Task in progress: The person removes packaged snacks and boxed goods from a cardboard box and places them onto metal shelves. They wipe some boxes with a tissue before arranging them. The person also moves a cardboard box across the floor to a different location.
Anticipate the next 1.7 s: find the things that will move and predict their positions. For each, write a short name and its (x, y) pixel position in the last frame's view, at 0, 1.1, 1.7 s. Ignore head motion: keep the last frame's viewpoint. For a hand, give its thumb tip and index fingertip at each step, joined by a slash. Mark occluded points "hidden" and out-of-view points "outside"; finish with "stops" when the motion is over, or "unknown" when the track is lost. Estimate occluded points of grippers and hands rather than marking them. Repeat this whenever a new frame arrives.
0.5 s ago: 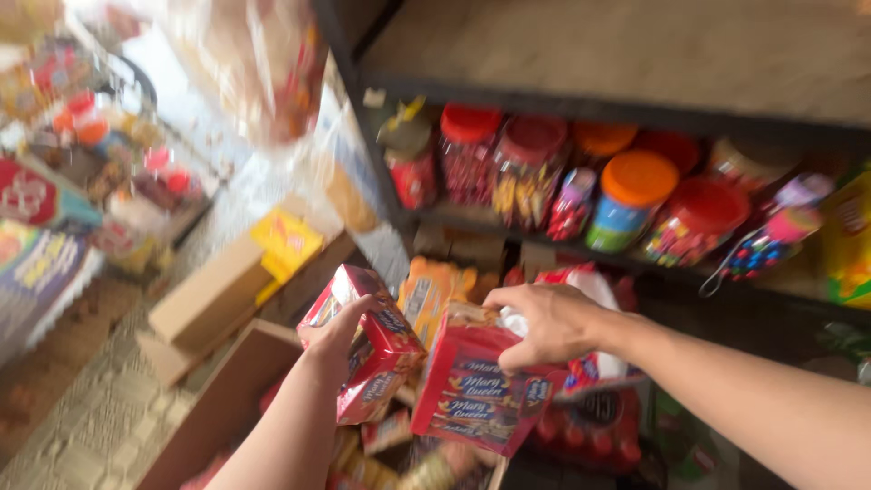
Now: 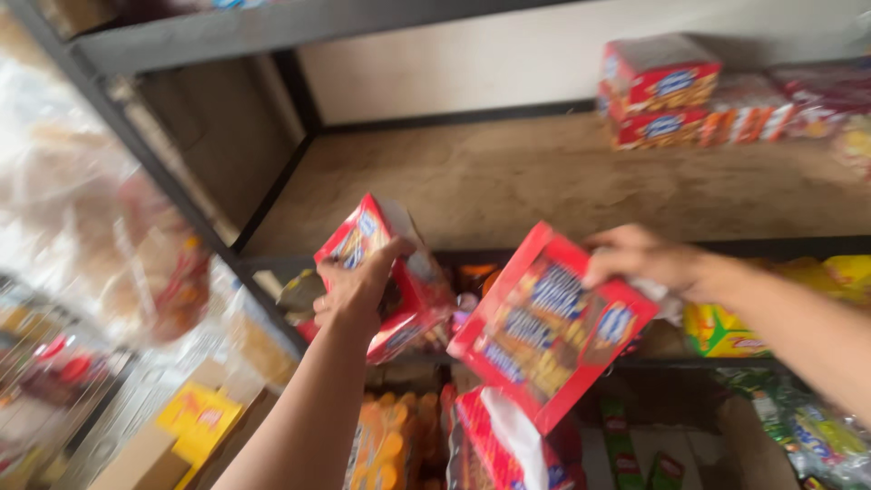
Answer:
red Mary Queen snack box: (385, 279) (581, 190) (581, 190)
red Mary Queen snack box: (551, 327) (773, 189) (737, 146)
white tissue: (656, 294) outside outside
left hand: (412, 253)/(322, 264) (670, 112)/(633, 133) (688, 118)/(696, 139)
right hand: (595, 275)/(574, 272) (856, 136)/(812, 165) outside/(843, 131)

